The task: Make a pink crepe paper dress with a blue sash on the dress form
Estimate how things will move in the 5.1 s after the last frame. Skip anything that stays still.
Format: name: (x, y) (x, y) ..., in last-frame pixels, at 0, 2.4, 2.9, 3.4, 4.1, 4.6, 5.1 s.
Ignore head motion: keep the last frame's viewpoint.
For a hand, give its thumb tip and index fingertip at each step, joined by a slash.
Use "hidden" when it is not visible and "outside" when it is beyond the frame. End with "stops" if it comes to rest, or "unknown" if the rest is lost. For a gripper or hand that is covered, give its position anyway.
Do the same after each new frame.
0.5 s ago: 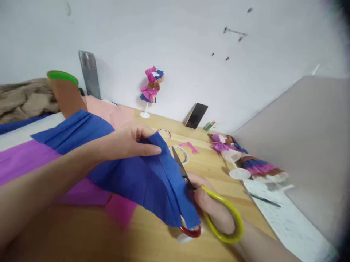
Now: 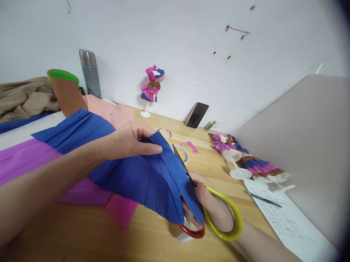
large blue crepe paper sheet: (126, 166) (124, 165) (127, 171) (127, 171) (125, 171) stops
scissors with red and yellow handles: (194, 186) hidden hidden hidden (187, 184) (187, 182) (185, 184)
left hand: (163, 154)/(169, 153) (163, 159)/(165, 159) (166, 162)/(165, 165) (167, 160)/(167, 164) (168, 165)/(169, 169) (166, 165)/(164, 171) (167, 171)/(167, 177)

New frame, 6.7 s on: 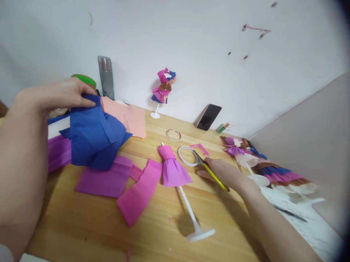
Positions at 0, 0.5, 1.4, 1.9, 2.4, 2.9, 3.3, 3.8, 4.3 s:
large blue crepe paper sheet: (100, 138) (91, 134) (95, 129) (98, 131) (104, 136) stops
scissors with red and yellow handles: (207, 167) (216, 182) (225, 183) stops
blue crepe paper sash strip: hidden hidden hidden (130, 106) (183, 158) (194, 155) (190, 162) (183, 144) (181, 135)
right hand: (199, 171)/(206, 168) (218, 189)/(218, 188) (103, 118)/(109, 122) (148, 117)/(147, 125) (187, 160)/(192, 165) (195, 161)/(195, 164) (194, 163)/(190, 165) (198, 144)/(197, 145) (200, 137)/(198, 136)

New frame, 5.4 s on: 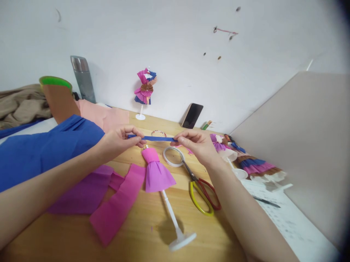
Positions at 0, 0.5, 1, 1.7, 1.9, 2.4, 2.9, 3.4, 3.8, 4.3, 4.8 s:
blue crepe paper sash strip: (158, 139) (155, 155) (154, 161) (153, 161) (153, 162) (155, 153) (159, 158) (170, 157) (166, 150) stops
dress form with pink paper dress: (159, 177) (159, 177) (159, 177) (159, 177) (158, 178) (159, 174) (162, 179) (168, 163) (165, 158) stops
left hand: (146, 140)/(142, 138) (141, 158)/(142, 154) (140, 165)/(143, 164) (143, 166)/(143, 171) (145, 167)/(144, 173) (152, 153)/(150, 155) (157, 157)/(156, 156) (174, 143)/(168, 139) (164, 139)/(168, 131) (166, 137)/(167, 130) (168, 135)/(163, 134)
right hand: (176, 139)/(175, 139) (171, 156)/(169, 157) (172, 162)/(168, 164) (166, 167)/(161, 168) (163, 167)/(161, 168) (160, 153)/(161, 153) (160, 156)/(164, 158) (180, 142)/(176, 147) (176, 141)/(174, 145) (171, 139)/(172, 142) (173, 137)/(177, 142)

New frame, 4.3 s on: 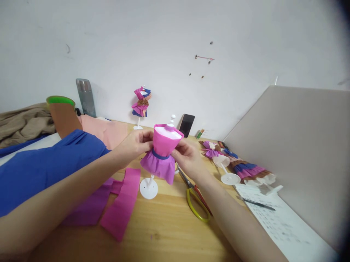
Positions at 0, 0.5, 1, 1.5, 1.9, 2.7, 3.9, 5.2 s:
blue crepe paper sash strip: (160, 156) (161, 155) (162, 157) (165, 163) (166, 165) (172, 166) (166, 158) (165, 145)
dress form with pink paper dress: (159, 165) (159, 164) (160, 166) (161, 170) (161, 171) (164, 172) (160, 166) (157, 154)
left hand: (161, 146)/(162, 140) (162, 145)/(158, 143) (165, 146)/(159, 145) (166, 154)/(165, 151) (167, 155)/(164, 151) (174, 156)/(166, 156) (161, 146)/(161, 145) (163, 145)/(164, 144)

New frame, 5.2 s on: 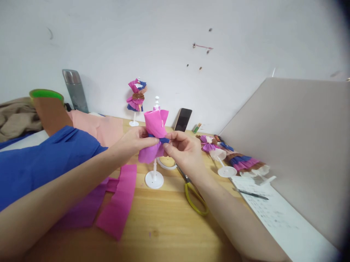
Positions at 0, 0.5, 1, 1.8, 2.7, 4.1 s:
blue crepe paper sash strip: (162, 140) (164, 142) (167, 147) (170, 138) (164, 140) (163, 140)
right hand: (164, 144)/(162, 140) (168, 137)/(169, 145) (168, 139)/(169, 145) (175, 141)/(171, 136) (166, 140)/(169, 143) (171, 138)/(173, 142)

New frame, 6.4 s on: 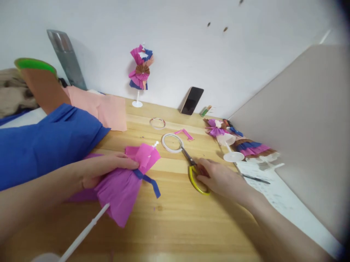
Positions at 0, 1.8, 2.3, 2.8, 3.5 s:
scissors with red and yellow handles: (193, 165) (168, 177) (172, 181) (168, 177) (168, 178)
right hand: (201, 173)/(199, 171) (173, 177)/(154, 167) (179, 177)/(156, 171) (173, 175)/(158, 168) (176, 175)/(157, 169)

